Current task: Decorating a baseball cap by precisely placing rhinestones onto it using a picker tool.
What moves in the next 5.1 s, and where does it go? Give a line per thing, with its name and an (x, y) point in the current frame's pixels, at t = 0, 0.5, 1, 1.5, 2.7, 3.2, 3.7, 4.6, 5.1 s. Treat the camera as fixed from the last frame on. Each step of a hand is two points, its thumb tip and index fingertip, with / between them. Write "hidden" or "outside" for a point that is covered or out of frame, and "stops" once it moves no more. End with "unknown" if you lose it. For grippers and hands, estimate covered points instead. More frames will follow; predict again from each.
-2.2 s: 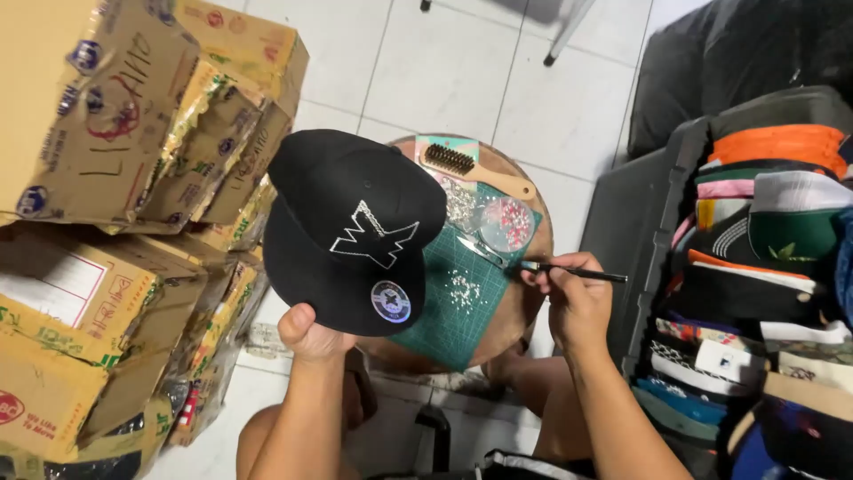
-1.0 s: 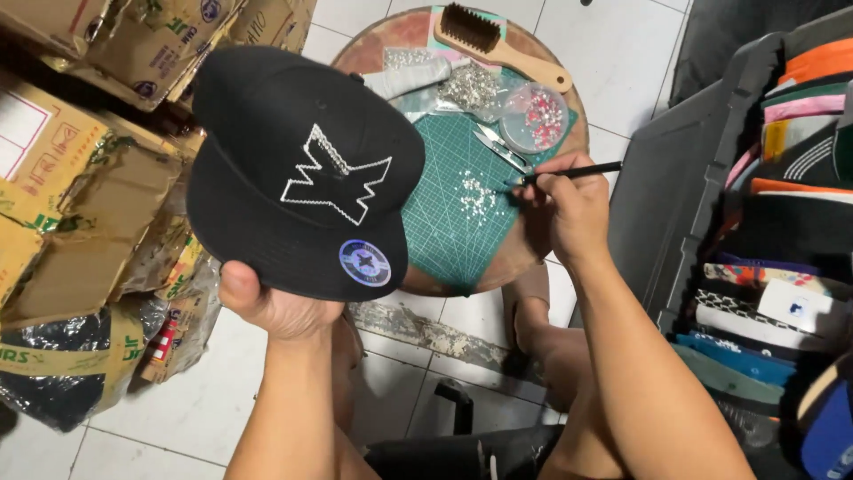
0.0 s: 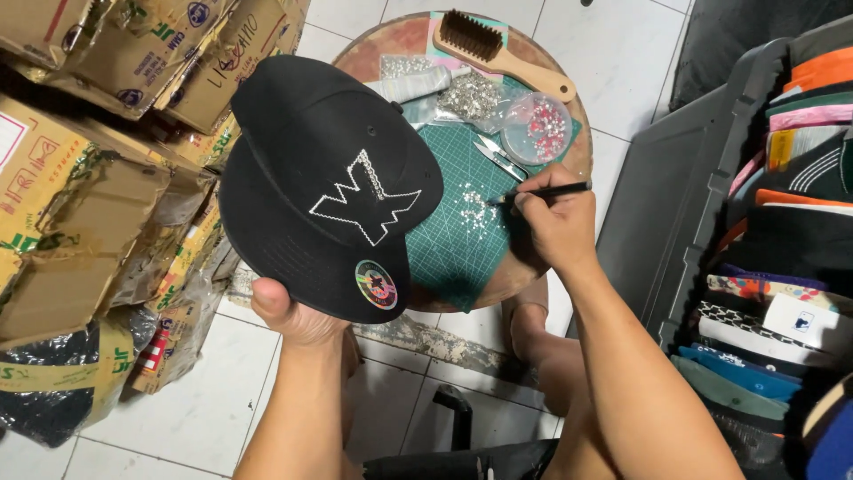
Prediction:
black baseball cap: (329, 187) (336, 183) (331, 180) (336, 183) (342, 185) (344, 183) (343, 198) (392, 244) (387, 249)
black rhinestone picker pen: (541, 193) (541, 199) (536, 199) (535, 200) (535, 198) (537, 197) (564, 187) (549, 217) (540, 226)
left hand: (263, 283)/(294, 202) (264, 276)/(299, 178) (265, 278)/(298, 202) (270, 276)/(301, 199) (291, 279)/(317, 202) (294, 279)/(319, 204) (301, 288)/(327, 214) (368, 345)/(377, 225) (380, 354)/(371, 212)
right hand: (517, 200)/(515, 192) (513, 206)/(511, 200) (513, 204)/(509, 196) (514, 207)/(507, 199) (513, 206)/(509, 200) (518, 205)/(512, 198) (565, 184)/(559, 183) (534, 217)/(525, 211) (509, 231)/(511, 222)

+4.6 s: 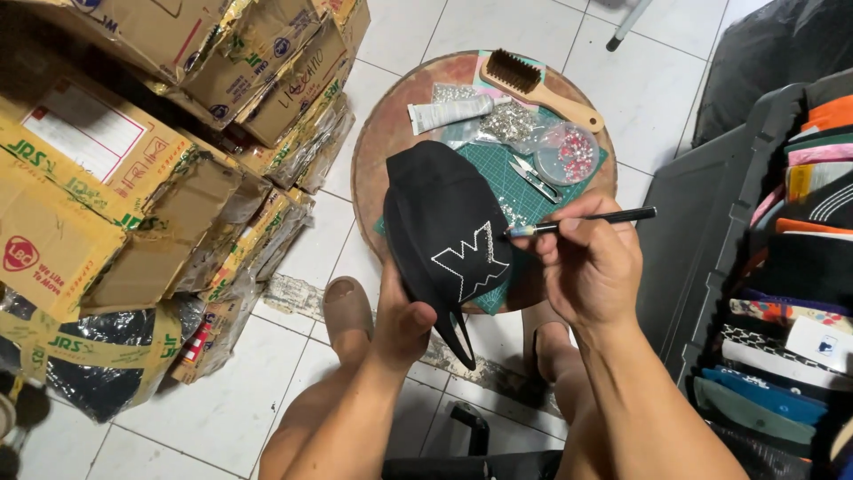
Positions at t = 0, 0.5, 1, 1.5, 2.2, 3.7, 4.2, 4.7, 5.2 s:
black baseball cap: (445, 237) (444, 239) (441, 238) (440, 238) (442, 235) (463, 250) stops
black rhinestone picker pen: (581, 223) (573, 230) (570, 233) (568, 237) (580, 238) (558, 317) (560, 314) (586, 307) (583, 289)
left hand: (426, 319)/(428, 224) (441, 323)/(427, 211) (460, 327)/(429, 211) (467, 334)/(430, 212) (446, 326)/(425, 214) (445, 354)/(444, 275) (446, 355)/(446, 269) stops
right hand: (568, 222)/(560, 217) (546, 234)/(547, 227) (538, 234)/(544, 229) (534, 235)/(540, 230) (549, 234)/(553, 229) (528, 287)/(538, 291) (531, 285)/(538, 291) (554, 288)/(562, 286) (550, 277)/(554, 272)

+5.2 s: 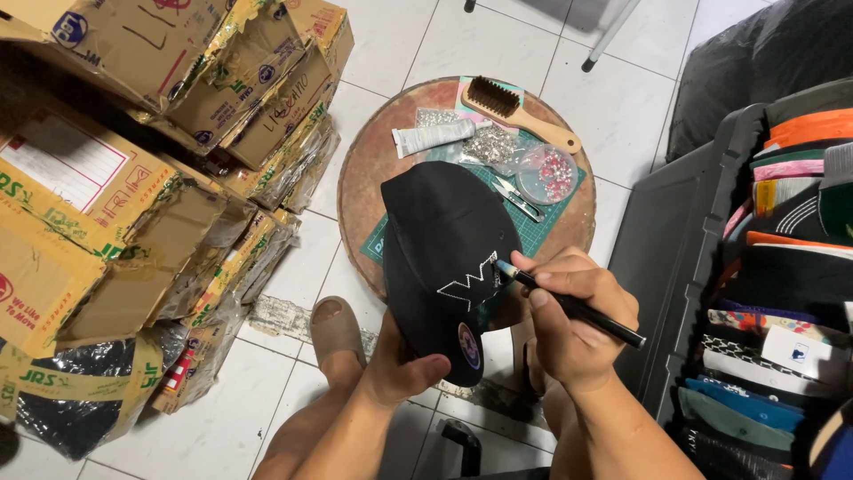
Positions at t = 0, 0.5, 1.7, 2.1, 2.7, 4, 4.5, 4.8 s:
black baseball cap: (449, 264) (448, 265) (448, 264) (448, 265) (449, 263) (430, 250) stops
black rhinestone picker pen: (569, 304) (566, 303) (568, 306) (561, 304) (578, 304) (575, 273) (547, 277) (543, 277)
left hand: (439, 367)/(440, 289) (442, 369)/(443, 279) (441, 365)/(440, 282) (441, 363)/(443, 278) (438, 361)/(438, 284) (397, 332)/(416, 241) (390, 315)/(407, 232) (396, 321)/(412, 233)
right hand: (537, 293)/(541, 288) (534, 293)/(539, 288) (540, 297)/(543, 293) (529, 293)/(534, 293) (546, 292)/(551, 287) (543, 272)/(552, 263) (507, 273)/(513, 266) (502, 276)/(507, 269)

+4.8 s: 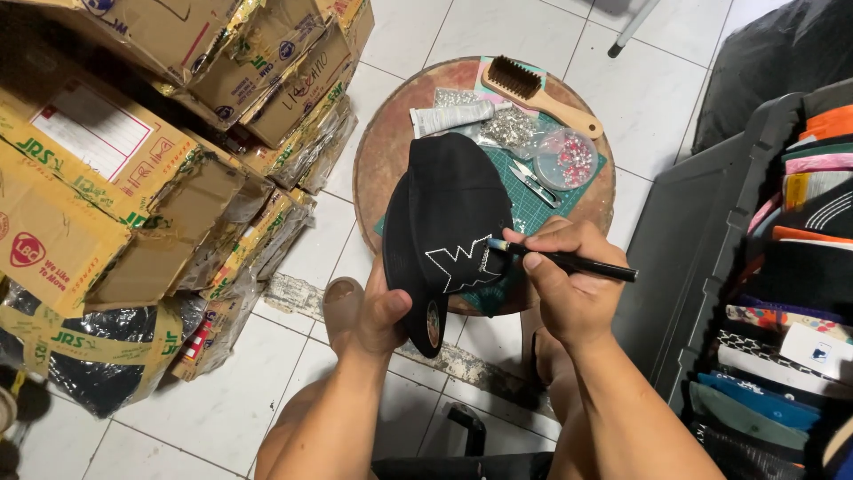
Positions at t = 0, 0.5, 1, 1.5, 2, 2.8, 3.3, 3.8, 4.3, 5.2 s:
black baseball cap: (446, 233) (446, 235) (437, 224) (361, 198) (366, 194) (375, 194) (379, 193) (400, 206) (444, 237) (443, 239)
black rhinestone picker pen: (562, 260) (565, 254) (618, 233) (599, 203) (570, 203) (559, 213) (559, 212) (595, 201) (591, 222) (564, 242)
left hand: (410, 299)/(429, 212) (412, 295)/(434, 211) (408, 289)/(415, 202) (336, 282)/(346, 208) (337, 271)/(347, 203) (346, 272)/(355, 203) (347, 272)/(360, 204) (374, 271)/(379, 184) (419, 298)/(424, 206) (425, 304)/(421, 203)
right hand: (520, 257)/(526, 252) (529, 251)/(533, 246) (587, 233)/(585, 228) (575, 205)/(572, 197) (550, 206)/(550, 199) (537, 217)/(533, 210) (538, 217)/(533, 210) (590, 197)/(586, 197) (592, 220)/(582, 216) (532, 243)/(537, 237)

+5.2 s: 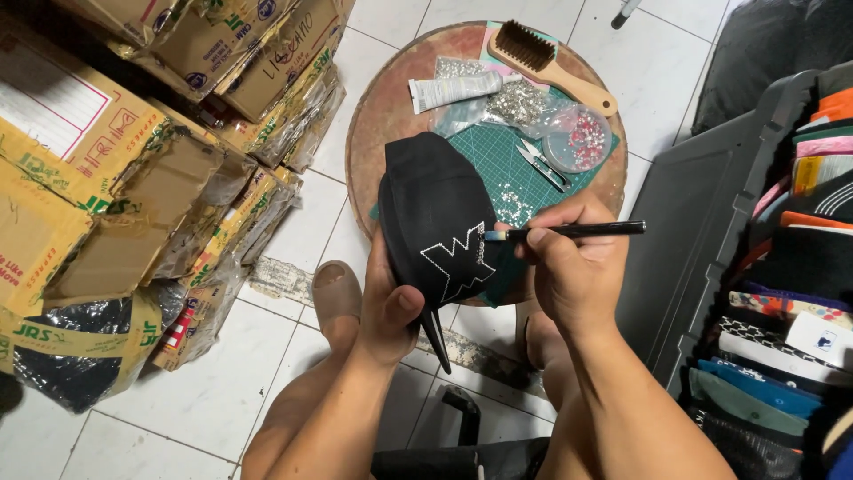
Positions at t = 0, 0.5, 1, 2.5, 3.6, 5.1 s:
black baseball cap: (436, 229) (436, 229) (436, 228) (434, 230) (441, 224) (388, 187)
black rhinestone picker pen: (565, 232) (561, 236) (571, 230) (574, 235) (576, 252) (585, 203)
left hand: (415, 303)/(411, 188) (423, 308)/(410, 187) (418, 310)/(411, 189) (411, 303)/(419, 192) (426, 302)/(431, 213) (349, 269)/(369, 198)
right hand: (531, 232)/(536, 226) (530, 234)/(535, 230) (540, 229)/(544, 225) (543, 234)/(547, 230) (532, 245)/(542, 244) (569, 206)/(567, 198)

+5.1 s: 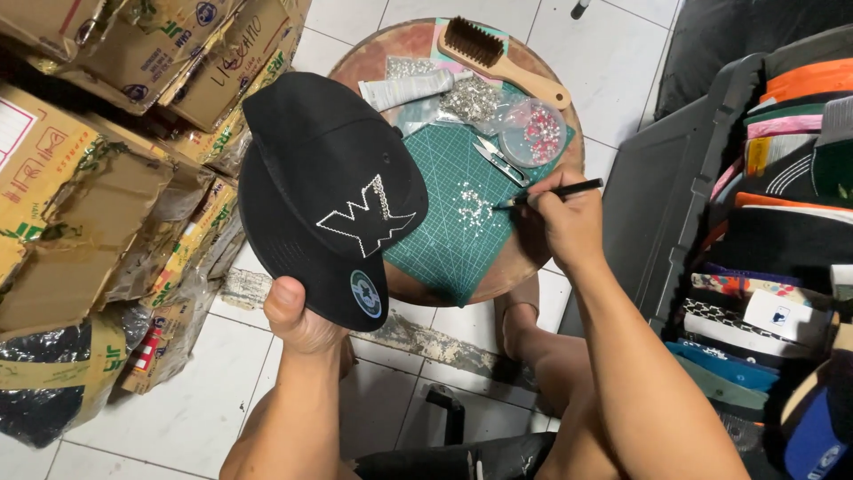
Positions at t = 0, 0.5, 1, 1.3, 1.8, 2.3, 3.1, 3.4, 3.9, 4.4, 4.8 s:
black baseball cap: (332, 195) (339, 196) (330, 197) (330, 196) (332, 196) (331, 196) (386, 221) (395, 228) stops
black rhinestone picker pen: (548, 195) (522, 199) (528, 190) (527, 192) (522, 195) (526, 190) (567, 202) (538, 219) (529, 228) (524, 232) (523, 233)
left hand: (295, 283)/(313, 206) (309, 290)/(323, 214) (301, 295)/(314, 213) (300, 295)/(313, 215) (304, 293)/(315, 210) (303, 293)/(314, 208) (364, 315)/(360, 183) (366, 313)/(371, 190) (369, 308)/(375, 193) (376, 310)/(375, 191) (376, 307)/(378, 193)
right hand: (533, 199)/(530, 191) (500, 203)/(498, 195) (509, 196)/(507, 191) (508, 196)/(504, 193) (502, 201)/(500, 198) (507, 194)/(505, 192) (563, 202)/(555, 200) (520, 220)/(519, 216) (500, 228)/(505, 228) (490, 230)/(498, 230) (489, 232)/(496, 230)

